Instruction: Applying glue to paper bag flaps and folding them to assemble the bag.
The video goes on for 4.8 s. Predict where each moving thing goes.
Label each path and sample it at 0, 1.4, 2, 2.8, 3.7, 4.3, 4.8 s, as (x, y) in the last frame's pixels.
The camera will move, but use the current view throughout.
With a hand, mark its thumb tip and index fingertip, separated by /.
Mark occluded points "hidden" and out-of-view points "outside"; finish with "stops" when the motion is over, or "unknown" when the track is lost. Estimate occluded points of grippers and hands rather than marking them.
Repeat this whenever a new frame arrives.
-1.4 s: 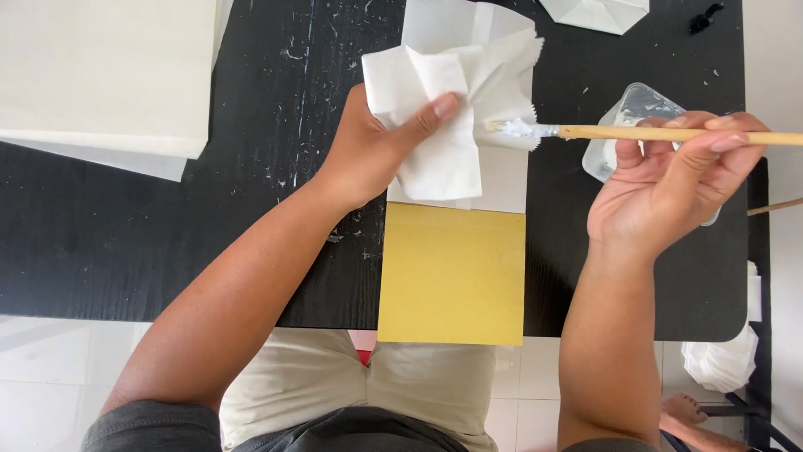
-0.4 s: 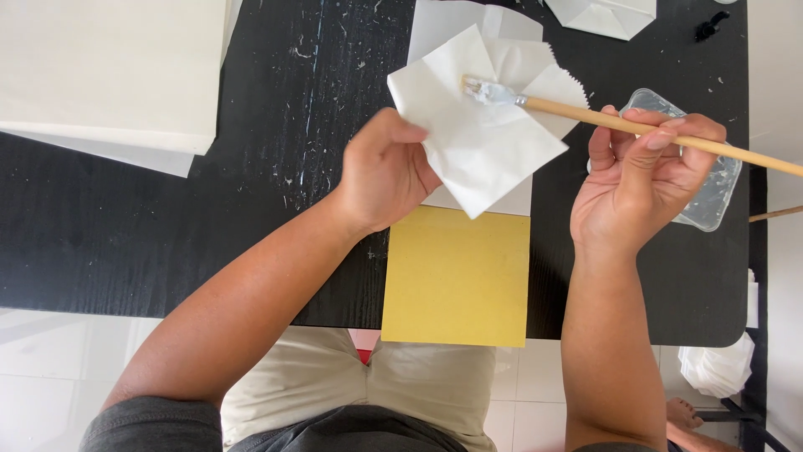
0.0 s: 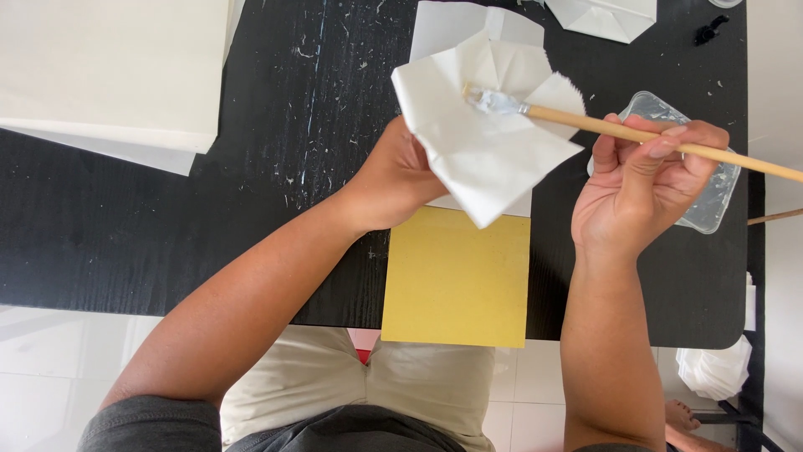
crumpled white paper: (484, 126) (473, 146) (469, 147) (487, 239) (484, 188) (505, 195) (486, 179)
wooden glue brush: (634, 134) (624, 165) (624, 163) (619, 157) (658, 160) (645, 177) (627, 168)
left hand: (453, 159)/(479, 119) (417, 169)/(416, 170) (474, 183)/(430, 192) (458, 194)/(449, 201) (487, 195)/(493, 137) (473, 189)/(508, 135) (463, 201)/(452, 194)
right hand: (661, 132)/(672, 134) (660, 164)/(668, 168) (648, 162)/(664, 160) (662, 150)/(650, 141) (716, 174)/(732, 159) (703, 176)/(728, 164) (685, 164)/(700, 166)

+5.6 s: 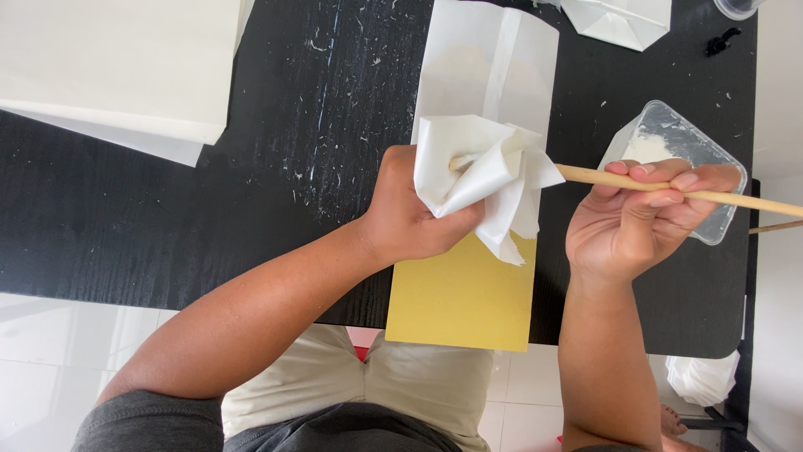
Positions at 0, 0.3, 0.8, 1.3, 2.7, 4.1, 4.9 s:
crumpled white paper: (484, 176) (493, 174) (478, 170) (496, 192) (476, 184) (501, 225) (458, 151)
wooden glue brush: (630, 182) (635, 177) (607, 171) (610, 170) (615, 173) (621, 175) (644, 157)
left hand: (478, 193)/(447, 205) (481, 193)/(431, 208) (463, 187)/(417, 201) (485, 187)/(433, 203) (479, 203)/(448, 184) (476, 210)/(468, 194) (447, 159)/(484, 117)
right hand: (662, 181)/(682, 182) (658, 174)/(678, 175) (628, 171)/(644, 175) (636, 168)/(648, 166) (644, 172)/(658, 173) (652, 165)/(646, 168) (704, 147)/(676, 144)

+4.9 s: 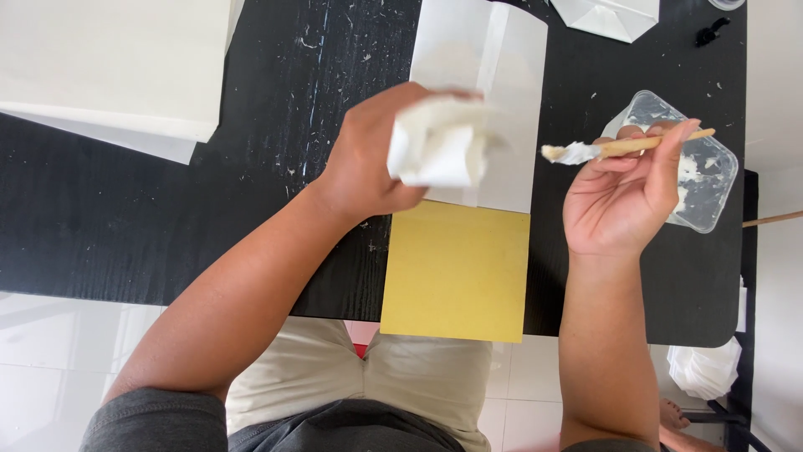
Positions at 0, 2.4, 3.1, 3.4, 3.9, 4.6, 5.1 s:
wooden glue brush: (630, 146) outside outside (786, 189) outside (758, 164) (772, 162)
right hand: (688, 134)/(660, 132) outside outside outside outside (787, 139)/outside (775, 143)/(771, 154)

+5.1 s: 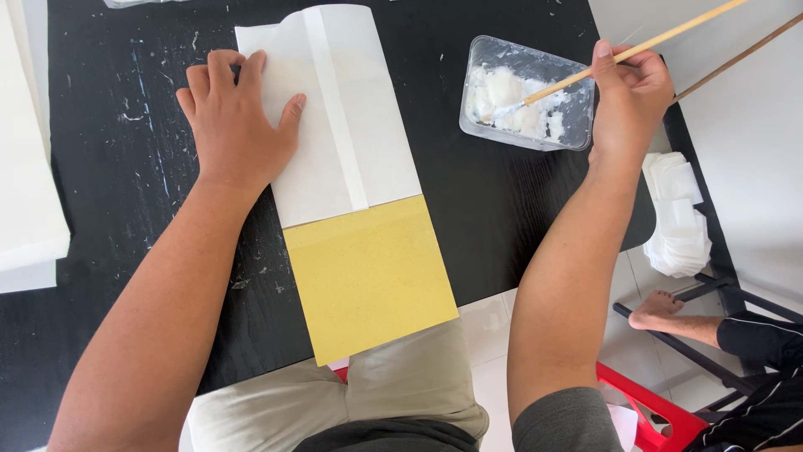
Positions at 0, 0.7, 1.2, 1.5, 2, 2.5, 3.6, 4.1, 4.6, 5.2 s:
wooden glue brush: (611, 60) (585, 78) stops
white paper bag: (331, 116) (331, 116) (315, 120) (306, 118) (304, 119) (298, 120) (309, 119) (303, 116) stops
left hand: (297, 100)/(260, 61) (276, 79)/(238, 45) (265, 88)/(226, 53) (273, 92)/(271, 54) (330, 144)/(306, 75) (291, 145)/(294, 129) (264, 91)/(241, 81) (255, 88)/(236, 68) (250, 102)/(259, 82) (269, 93)/(277, 87)
right hand: (599, 45)/(603, 55) (602, 48)/(642, 55) (334, 149)/(331, 96) (313, 103)/(300, 55) (323, 90)/(309, 48) (314, 89)/(306, 75) (313, 81)/(321, 58) (317, 77)/(322, 55) (322, 85)/(305, 69) (333, 90)/(322, 63)

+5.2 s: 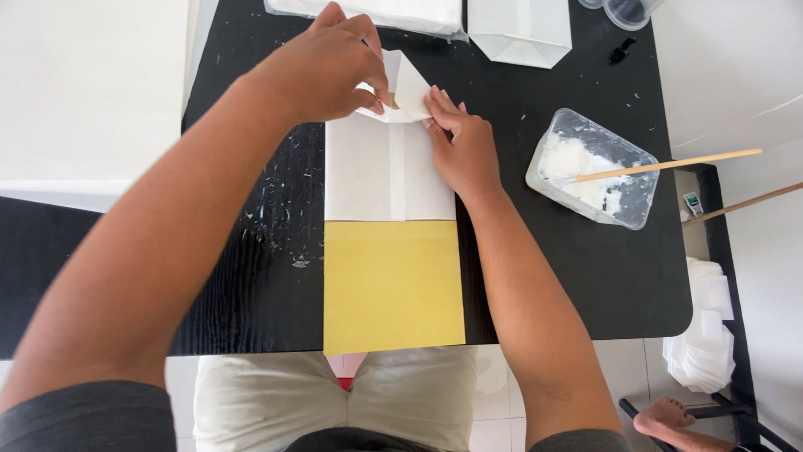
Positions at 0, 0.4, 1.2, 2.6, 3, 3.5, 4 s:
left hand: (378, 108)/(384, 105) (381, 111)/(390, 99) (357, 84)/(380, 81) (353, 89)/(388, 86) (379, 129)/(394, 80) (386, 167)/(382, 107) (386, 192)/(390, 154)
right hand: (428, 119)/(425, 95) (432, 117)/(429, 92) (431, 115)/(434, 88) (433, 118)/(428, 95) (433, 122)/(424, 98) (434, 124)/(422, 93) (408, 127)/(411, 91)

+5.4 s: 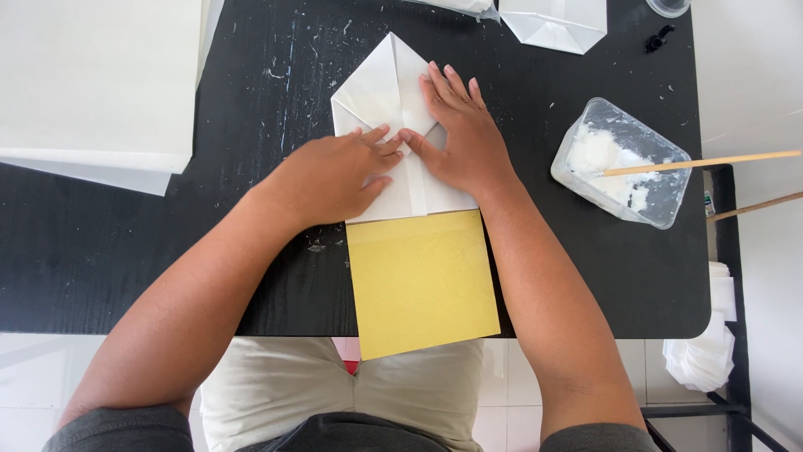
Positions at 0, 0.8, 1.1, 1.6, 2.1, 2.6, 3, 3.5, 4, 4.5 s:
left hand: (383, 181)/(403, 152) (416, 144)/(427, 50) (415, 156)/(426, 48) (414, 159)/(427, 50) (415, 158)/(426, 51) (404, 163)/(411, 110) (397, 157)/(398, 109) (426, 85)/(411, 24) (404, 189)/(422, 147) (376, 137)/(394, 82)
right hand: (403, 129)/(421, 73) (403, 147)/(428, 74) (419, 121)/(442, 72) (417, 117)/(458, 67) (422, 116)/(465, 71) (402, 136)/(452, 82) (401, 136)/(450, 83) (403, 135)/(449, 83) (440, 121)/(447, 87) (423, 142)/(410, 119)

